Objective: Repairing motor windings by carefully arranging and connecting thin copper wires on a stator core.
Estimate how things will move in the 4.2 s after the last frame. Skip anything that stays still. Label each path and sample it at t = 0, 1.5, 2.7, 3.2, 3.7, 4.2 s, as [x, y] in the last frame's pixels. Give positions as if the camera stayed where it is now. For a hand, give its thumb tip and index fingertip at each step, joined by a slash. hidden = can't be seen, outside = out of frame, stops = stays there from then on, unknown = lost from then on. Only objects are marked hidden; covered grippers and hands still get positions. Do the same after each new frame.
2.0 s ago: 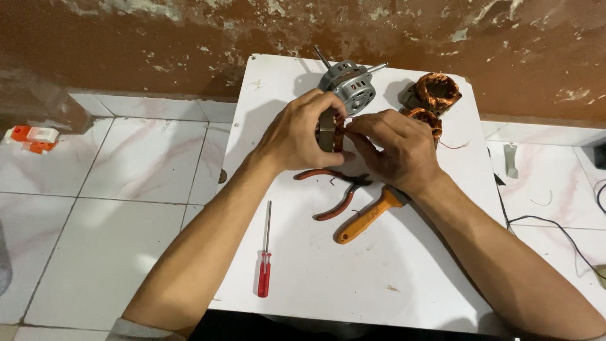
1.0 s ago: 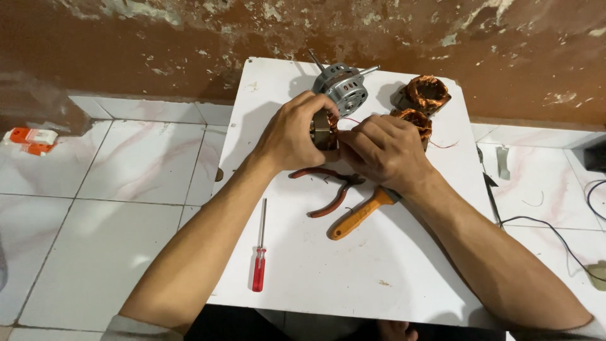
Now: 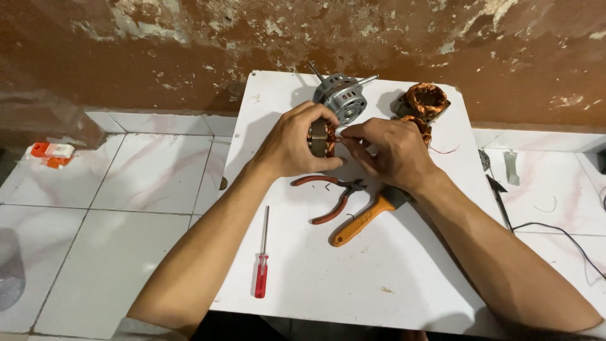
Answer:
right hand: [350, 139]/[345, 134] [347, 138]/[351, 151] [341, 153]/[343, 139] [342, 138]/[339, 133] [348, 137]/[350, 127] [343, 136]/[339, 135]

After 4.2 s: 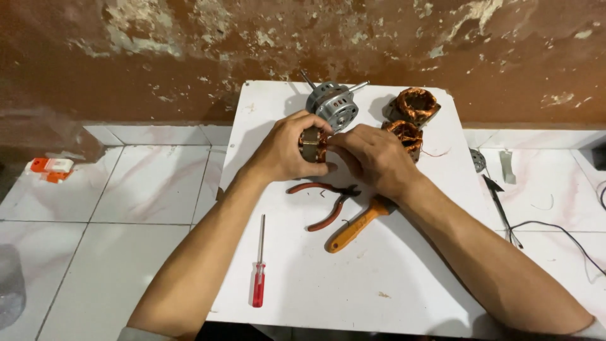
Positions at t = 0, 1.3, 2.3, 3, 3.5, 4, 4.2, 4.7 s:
right hand: [334, 144]/[329, 144] [335, 144]/[335, 155] [332, 149]/[329, 146] [336, 143]/[335, 142] [334, 153]/[336, 150] [337, 150]/[334, 151] [338, 143]/[332, 132] [335, 143]/[333, 138]

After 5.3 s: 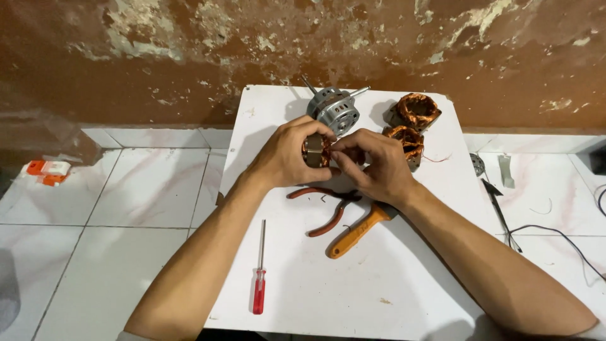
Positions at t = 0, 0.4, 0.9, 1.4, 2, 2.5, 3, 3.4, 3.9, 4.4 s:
right hand: [336, 153]/[336, 151] [340, 148]/[332, 136] [337, 158]/[339, 154] [340, 157]/[337, 150] [340, 158]/[344, 169] [336, 165]/[332, 145] [336, 153]/[336, 154] [346, 157]/[342, 150] [341, 150]/[334, 148] [346, 154]/[348, 164]

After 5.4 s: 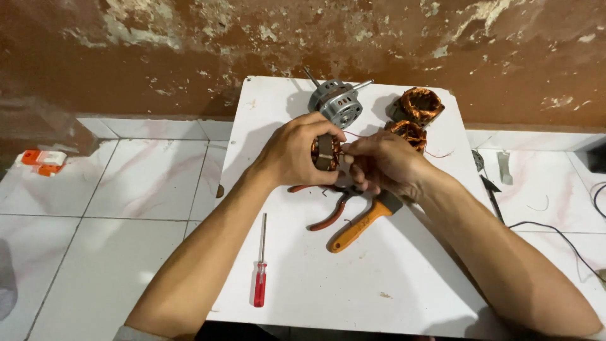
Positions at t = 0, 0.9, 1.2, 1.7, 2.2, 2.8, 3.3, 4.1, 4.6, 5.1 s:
right hand: [351, 144]/[353, 162] [345, 150]/[350, 164] [349, 144]/[352, 163] [343, 147]/[338, 148] [345, 148]/[344, 151] [341, 144]/[338, 144] [345, 147]/[343, 138] [343, 147]/[339, 142] [345, 147]/[344, 154] [340, 153]/[339, 141]

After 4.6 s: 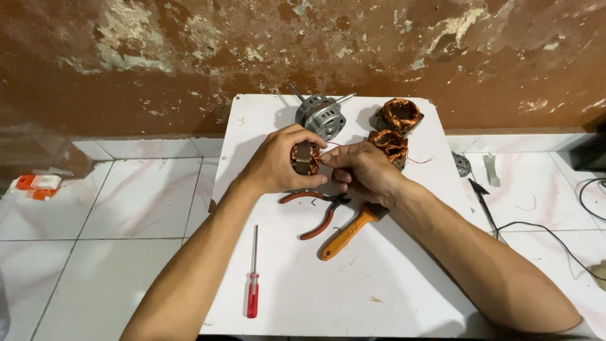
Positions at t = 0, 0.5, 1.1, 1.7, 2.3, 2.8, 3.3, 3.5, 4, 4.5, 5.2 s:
left hand: [325, 184]/[323, 147] [324, 183]/[319, 145] [322, 186]/[318, 146] [314, 181]/[318, 143] [311, 162]/[313, 157] [315, 158]/[313, 156] stops
right hand: [327, 159]/[326, 166] [322, 165]/[320, 154] [325, 161]/[320, 155] [328, 165]/[326, 159] [325, 173]/[321, 167] [325, 178]/[322, 167] [325, 167]/[325, 162] [326, 170]/[325, 164] [325, 172]/[323, 161] [325, 165]/[324, 166] [327, 161]/[319, 155]

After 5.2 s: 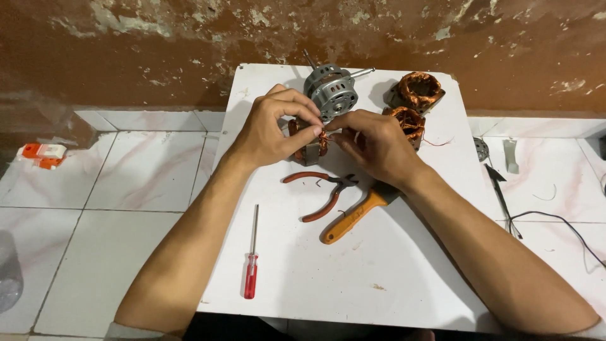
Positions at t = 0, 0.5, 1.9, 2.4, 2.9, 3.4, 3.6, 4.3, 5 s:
orange-handled paintbrush: [360, 212] [360, 212] [360, 212] [360, 212] [351, 213] [408, 107] [401, 98] [410, 89] [382, 110]
left hand: [319, 130]/[319, 127] [316, 140]/[324, 126] [320, 167]/[330, 112] [316, 164]/[327, 109] [317, 170]/[322, 113] [317, 171]/[324, 113] [313, 165]/[325, 110] [314, 164]/[328, 114] [312, 166]/[326, 115]
right hand: [335, 137]/[326, 129] [335, 142]/[332, 139] [338, 141]/[336, 139] [346, 159]/[346, 143] [369, 209]/[355, 203] [386, 99]/[402, 94] [371, 97]/[373, 92] [383, 84]/[378, 96] [356, 109]/[372, 120]

